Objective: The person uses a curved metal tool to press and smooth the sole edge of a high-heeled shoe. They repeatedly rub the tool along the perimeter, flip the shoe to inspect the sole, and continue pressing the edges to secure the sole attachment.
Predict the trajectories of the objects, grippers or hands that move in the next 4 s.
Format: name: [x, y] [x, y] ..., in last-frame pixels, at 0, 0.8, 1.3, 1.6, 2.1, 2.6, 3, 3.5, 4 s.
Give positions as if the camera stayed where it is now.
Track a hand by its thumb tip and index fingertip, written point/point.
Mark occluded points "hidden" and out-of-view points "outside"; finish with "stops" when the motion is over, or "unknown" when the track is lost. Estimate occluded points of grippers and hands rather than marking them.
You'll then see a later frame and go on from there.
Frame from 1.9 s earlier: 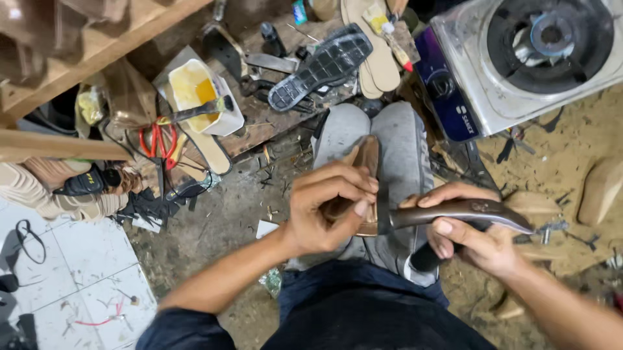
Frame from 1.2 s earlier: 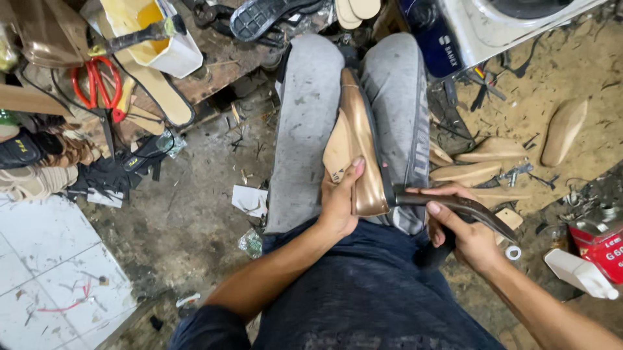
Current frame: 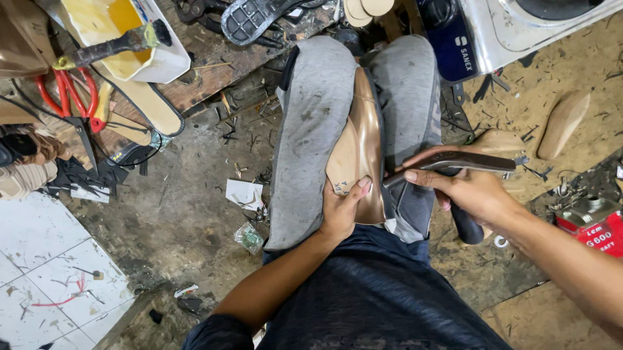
curved metal hammer with black handle: [452, 165] [440, 162] [449, 137] [452, 113] [444, 75] [426, 166] [431, 177] [438, 157] [438, 138]
bronze shoe with black sole on last: [360, 151] [359, 155] [362, 158] [361, 158] [353, 154] [349, 194] [352, 190] [352, 180] [352, 184]
left hand: [364, 183]/[353, 162] [364, 185]/[351, 160] [366, 188]/[352, 164] [364, 189]/[353, 166] [356, 185]/[354, 163] [344, 110]/[371, 129] [351, 88]/[387, 118] [347, 86]/[384, 114] [345, 92]/[381, 119]
right hand: [412, 180]/[409, 170] [416, 156]/[419, 147] [413, 133]/[418, 124] [405, 113]/[409, 99] [404, 93]/[400, 84] [418, 166]/[404, 158] [411, 170]/[408, 155] [405, 159]/[405, 146] [394, 145]/[394, 125]

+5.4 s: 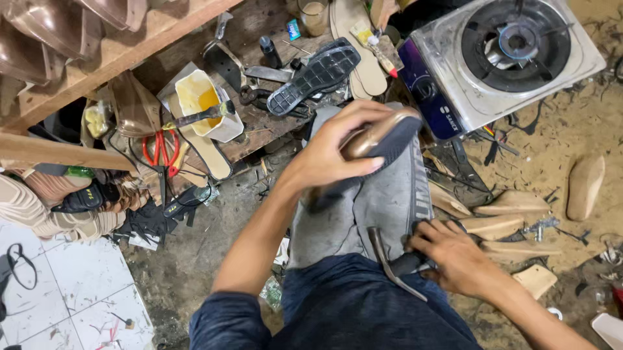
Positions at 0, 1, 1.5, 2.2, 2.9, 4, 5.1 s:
curved metal hammer with black handle: [401, 266] [490, 180] [497, 174] [488, 184] [451, 163] [537, 112] [505, 179]
bronze shoe with black sole on last: [364, 154] [381, 140] [377, 145] [385, 145] [377, 140] [382, 134] [376, 136]
left hand: [373, 166]/[381, 120] [386, 171]/[412, 108] [334, 133]/[318, 112] [349, 133]/[331, 118] [354, 130]/[333, 115] [342, 126]/[323, 110] [333, 125]/[316, 110]
right hand: [425, 276]/[407, 243] [455, 170]/[458, 157] [460, 167]/[462, 154] [444, 168]/[441, 156] [412, 156]/[409, 142] [480, 151]/[470, 114] [470, 184]/[468, 188]

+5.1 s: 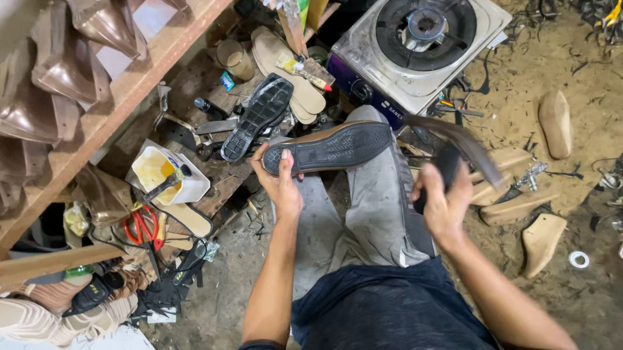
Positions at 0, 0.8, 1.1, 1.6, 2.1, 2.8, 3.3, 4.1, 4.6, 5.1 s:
curved metal hammer with black handle: [452, 151] [365, 172] [337, 173] [328, 164] [366, 187] [373, 206] [407, 278] stops
bronze shoe with black sole on last: [329, 149] [331, 144] [331, 142] [335, 141] [338, 143] [337, 145] [330, 164] [49, 142] hidden hidden
left hand: [285, 153]/[266, 144] [293, 150]/[273, 142] [290, 144]/[269, 137] [275, 155]/[275, 140] [260, 163]/[276, 141] [270, 158]/[277, 143] [267, 174]/[280, 165] [40, 280]/[25, 228] unknown
right hand: [423, 166]/[424, 170] [362, 191]/[366, 180] [347, 188]/[348, 180] [336, 185]/[336, 173] [338, 186]/[337, 178] [366, 212]/[366, 194] [417, 170]/[410, 179] [366, 191]/[371, 199] stops

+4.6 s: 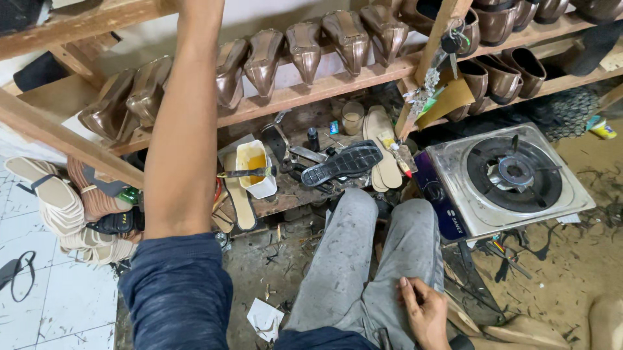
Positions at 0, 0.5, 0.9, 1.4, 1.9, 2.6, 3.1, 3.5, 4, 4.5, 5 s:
unsoled bronze shoe on last: hidden hidden hidden [349, 176] [400, 195] [399, 247] [379, 263] stops
black rubber sole: [342, 164] [342, 164] [342, 164] [342, 164] [342, 164] [342, 164] [342, 164] [353, 165] [359, 153] [350, 162] [350, 153]
right hand: [404, 281]/[402, 291] [404, 284]/[401, 290] [404, 284]/[401, 292] [416, 255]/[408, 223] [437, 226]/[434, 194] [379, 287]/[408, 231] [379, 272]/[414, 227] [395, 252]/[410, 225] [402, 233]/[407, 212] [402, 242]/[405, 223] [396, 212]/[396, 200]

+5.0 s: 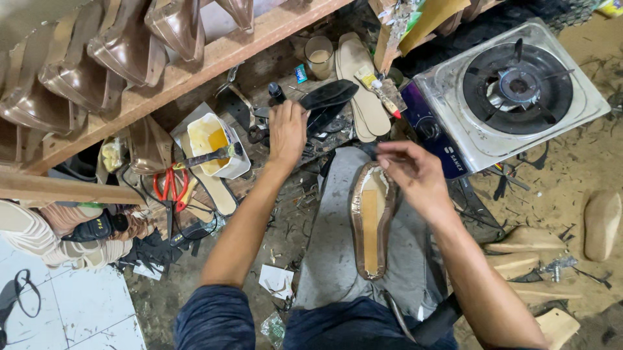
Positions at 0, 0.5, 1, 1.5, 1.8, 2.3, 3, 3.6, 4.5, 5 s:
unsoled bronze shoe on last: [372, 220] [372, 220] [372, 220] [372, 220] [385, 235] [423, 269] [526, 58] outside [536, 49] [407, 201]
black rubber sole: [319, 98] [327, 97] [323, 95] [322, 114] stops
black rubber sole: [321, 121] [328, 135] [349, 119] [503, 70] [575, 56] [553, 23] [554, 124] [423, 230] [423, 226] [588, 63]
left hand: [310, 109]/[304, 106] [324, 114]/[315, 112] [317, 114]/[314, 100] [354, 152]/[356, 140] [367, 209]/[375, 198] [394, 269]/[401, 248] [469, 73]/[473, 45] [614, 69]/outside [528, 27]/[531, 26] [386, 184]/[394, 170]
right hand: [383, 162]/[382, 147] [324, 93]/[316, 102] [366, 95]/[356, 96] [499, 79]/[489, 70] [551, 60]/[568, 39] [514, 18]/outside [532, 108]/[561, 97] [434, 237]/[436, 227] [446, 228]/[442, 216] [551, 69]/[605, 48]

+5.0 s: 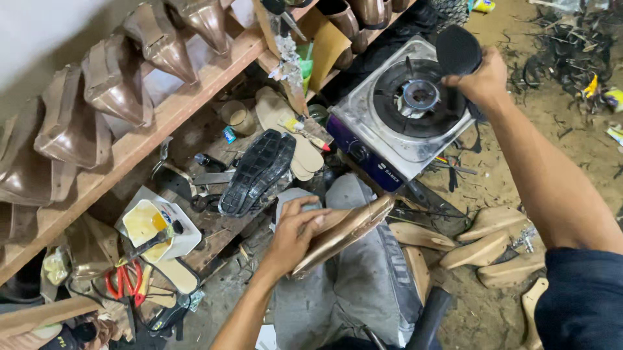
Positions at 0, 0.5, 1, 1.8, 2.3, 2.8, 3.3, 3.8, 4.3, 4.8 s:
unsoled bronze shoe on last: [343, 234] [286, 210] [244, 239] [222, 253] [219, 253] [228, 253] [241, 249] [234, 245] [225, 254] [222, 259]
black rubber sole: [461, 66] [418, 43] [390, 121] [273, 253] [273, 252] [316, 167] [375, 151] [326, 195] [279, 253] [279, 255]
left hand: [325, 220]/[329, 203] [299, 221]/[276, 189] [244, 224]/[225, 195] [251, 238]/[231, 204] [250, 236]/[235, 206] [189, 230]/[203, 199] [206, 229]/[212, 201] [192, 219]/[216, 189] [253, 238]/[235, 207] [252, 242]/[238, 213]
right hand: [436, 77]/[470, 50] [396, 45]/[417, 21] [395, 143]/[402, 125] [291, 246]/[286, 241] [292, 245]/[286, 238] [338, 160]/[318, 160] [371, 125]/[372, 134] [344, 188]/[322, 191] [298, 244]/[297, 243] [298, 247]/[296, 244]

